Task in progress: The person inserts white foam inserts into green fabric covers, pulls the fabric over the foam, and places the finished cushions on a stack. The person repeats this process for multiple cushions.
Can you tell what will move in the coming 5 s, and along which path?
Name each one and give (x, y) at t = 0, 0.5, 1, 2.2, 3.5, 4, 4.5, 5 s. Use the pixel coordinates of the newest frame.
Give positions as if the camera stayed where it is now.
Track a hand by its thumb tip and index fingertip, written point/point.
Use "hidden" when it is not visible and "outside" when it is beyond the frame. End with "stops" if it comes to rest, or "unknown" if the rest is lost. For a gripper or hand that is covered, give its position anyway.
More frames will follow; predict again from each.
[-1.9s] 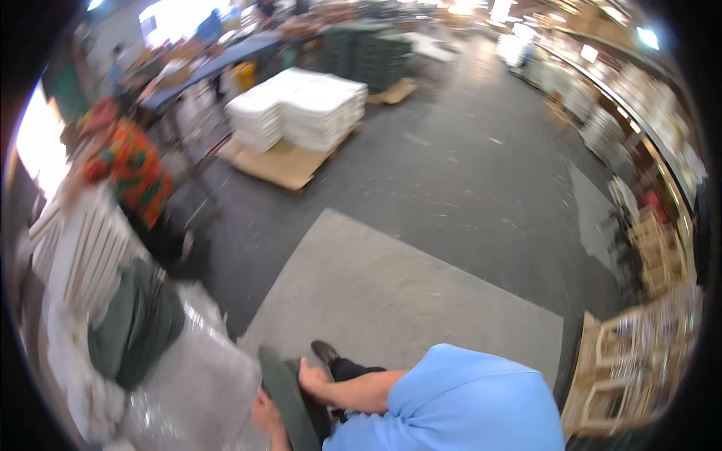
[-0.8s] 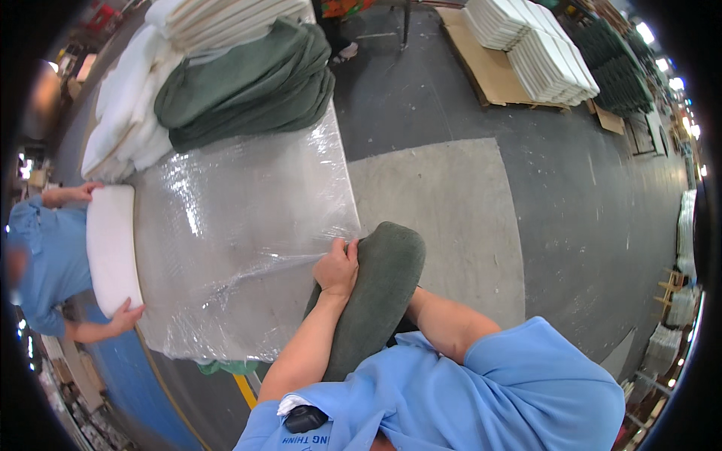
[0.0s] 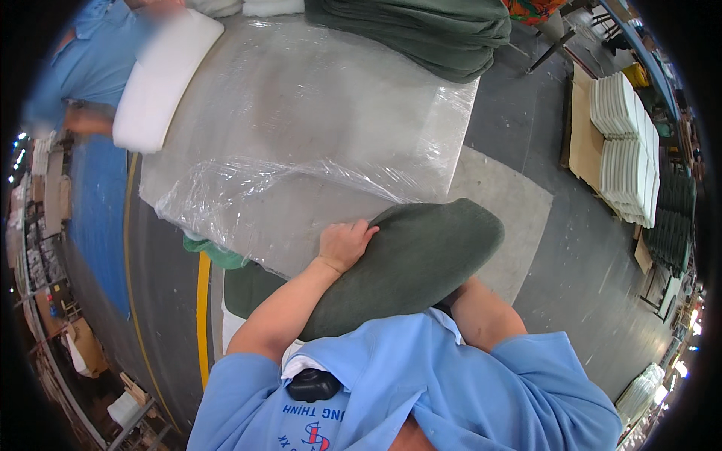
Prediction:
green covered cushion: (400, 265) (389, 260) (388, 259) (319, 349) (343, 400) (356, 369) (334, 345) (325, 341)
left hand: (378, 231)/(360, 232) (291, 293)/(304, 293) (287, 296)/(316, 286) (369, 405)/(335, 391) (362, 426)/(359, 411) (333, 387)/(342, 374) (403, 391)/(410, 386) (393, 375)/(396, 369)
right hand: (450, 226)/(432, 228) (533, 197)/(507, 194) (498, 165)/(483, 185) (441, 285)/(408, 265) (347, 379)/(344, 368) (355, 373)/(357, 358) (337, 349)/(338, 334) (362, 327)/(363, 307)

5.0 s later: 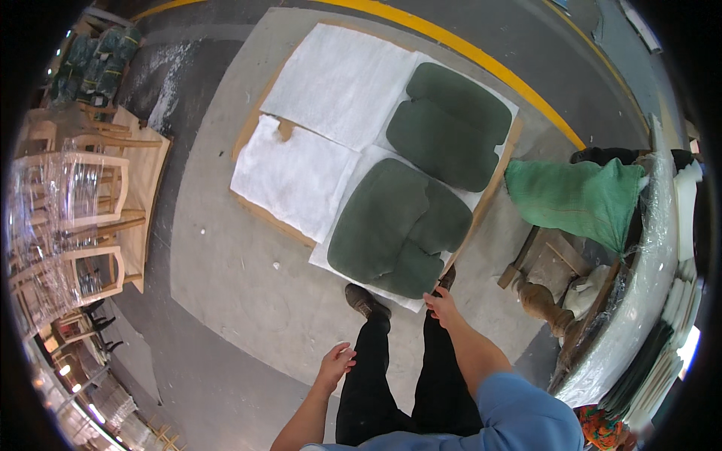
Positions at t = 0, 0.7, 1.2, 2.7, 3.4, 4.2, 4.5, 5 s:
white foam insert: hidden hidden hidden hidden hidden (637, 391) (621, 389) (623, 391)
left hand: (352, 347)/(350, 342) (413, 388)/(400, 376) (445, 373)/(434, 365) (629, 369)/(622, 360) (635, 391)/(636, 373) (599, 399)/(596, 374) (595, 376)/(586, 357) (601, 343)/(590, 338)
right hand: (420, 293)/(434, 286) (454, 323)/(454, 307) (548, 378)/(548, 365) unknown

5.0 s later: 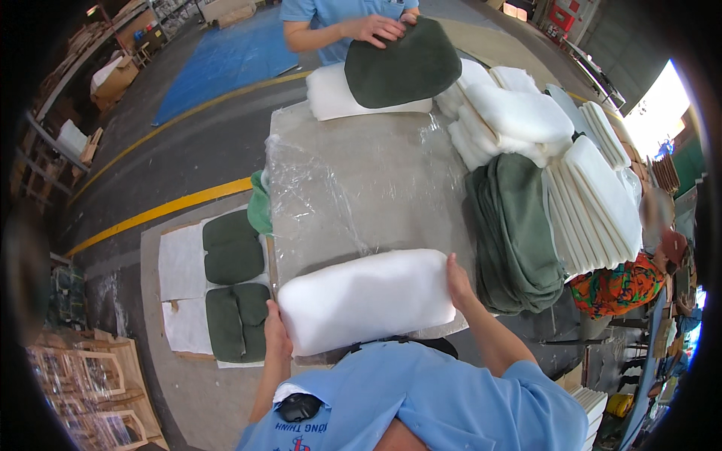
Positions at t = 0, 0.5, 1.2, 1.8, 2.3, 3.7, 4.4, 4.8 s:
white foam insert: (365, 300) (380, 315) (400, 314) (394, 311) (391, 315) (379, 334) stops
green fabric cover: (521, 225) (521, 225) (521, 225) (520, 219) (527, 219) (463, 216) (456, 255) (469, 245)
left hand: (266, 298)/(286, 299) (254, 292)/(274, 289) (387, 327)/(384, 298) (378, 333)/(380, 308) (381, 333)/(381, 306) (412, 258)/(411, 249) (414, 274)/(413, 263) (410, 267)/(429, 255)
right hand: (451, 251)/(435, 263) (469, 282)/(450, 287) (399, 305)/(399, 289) (489, 177)/(507, 169) (527, 178)/(532, 174) (533, 202)/(512, 181) (508, 235)/(508, 227) (529, 233)/(530, 221)

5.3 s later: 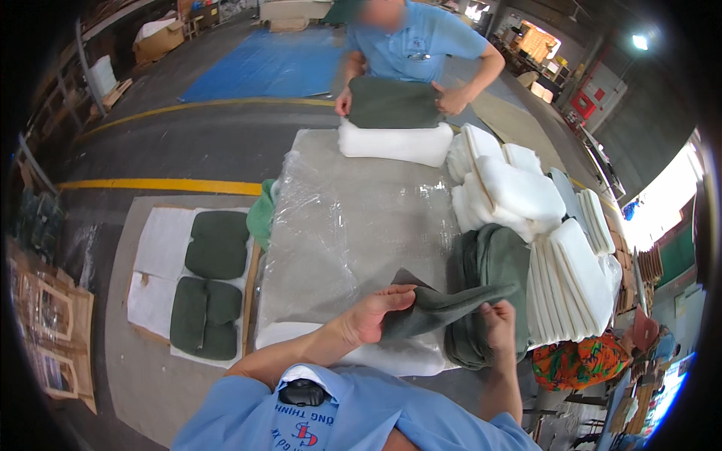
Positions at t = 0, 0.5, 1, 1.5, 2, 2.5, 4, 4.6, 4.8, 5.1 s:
green fabric cover: (440, 310) (405, 351) (396, 322) (346, 319) (317, 324) (324, 338) (269, 341) (310, 380) (309, 374) (303, 381)
left hand: (407, 295)/(429, 293) (342, 321)/(354, 320) (322, 309)/(335, 316) (280, 318)/(287, 310) (261, 331)/(261, 325) (278, 356)/(283, 336) (223, 311)/(228, 311) (300, 392)/(324, 378) (287, 394)/(299, 381) (262, 406)/(277, 395)
right hand: (481, 306)/(478, 300) (447, 287)/(431, 286) (333, 298)/(336, 305) (287, 302)/(293, 307) (270, 314)/(272, 314) (339, 295)/(332, 291) (337, 406)/(335, 392) (355, 413)/(362, 401) (341, 400)/(326, 383) (346, 393)/(323, 362)

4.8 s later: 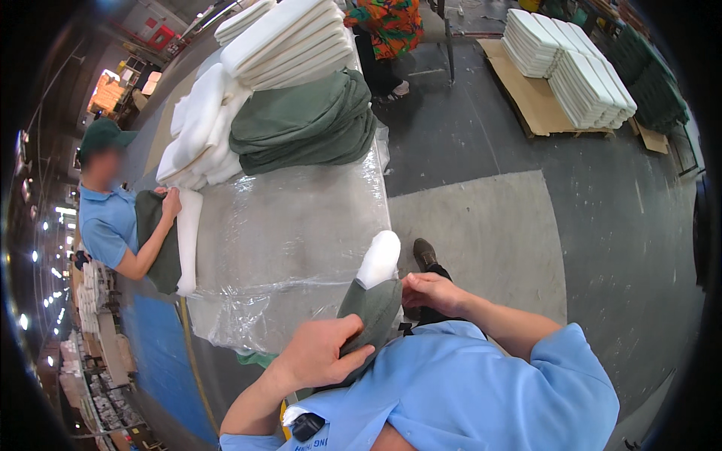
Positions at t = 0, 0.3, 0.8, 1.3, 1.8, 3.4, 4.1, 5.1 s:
green fabric cover: (363, 321) (374, 326) (382, 345) (383, 343) (367, 351) (362, 344) (358, 342) (343, 314)
left hand: (369, 354)/(353, 341) (386, 379)/(372, 363) (394, 407)/(389, 390) (384, 387)/(393, 374) (350, 318)/(345, 314) (392, 308)/(383, 307) (384, 308)/(369, 296) (386, 271)/(376, 260)
right hand: (408, 274)/(393, 291) (399, 269)/(370, 297) (385, 311)/(364, 319) (403, 303)/(393, 328) (387, 314)/(387, 316) (390, 319)/(386, 311) (390, 311)/(396, 309) (389, 279)/(385, 270)

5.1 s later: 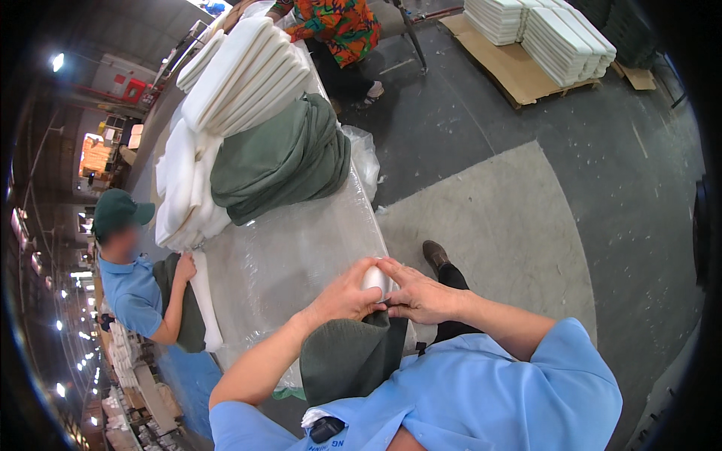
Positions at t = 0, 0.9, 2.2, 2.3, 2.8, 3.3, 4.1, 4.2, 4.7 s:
white foam insert: (375, 282) (387, 273) (409, 266) (410, 266) (359, 386) (269, 345) (404, 272) (403, 273) (387, 296)
green fabric cover: (350, 355) (357, 318) (416, 326) (401, 336) (378, 367) (312, 322) (398, 337) (398, 337) (395, 344)
left hand: (385, 307)/(372, 298) (385, 264)/(380, 281) (415, 258)/(413, 258) (386, 273)/(392, 274) (401, 389)/(399, 381) (309, 344)/(310, 332) (379, 305)/(380, 304) (378, 306)/(375, 308) (374, 326)/(369, 319)
right hand: (389, 313)/(385, 304) (388, 273)/(394, 278) (414, 276)/(406, 279) (414, 272)/(405, 273) (395, 351)/(342, 340) (319, 326)/(301, 306) (439, 303)/(439, 300) (417, 270)/(417, 269) (394, 289)/(404, 290)

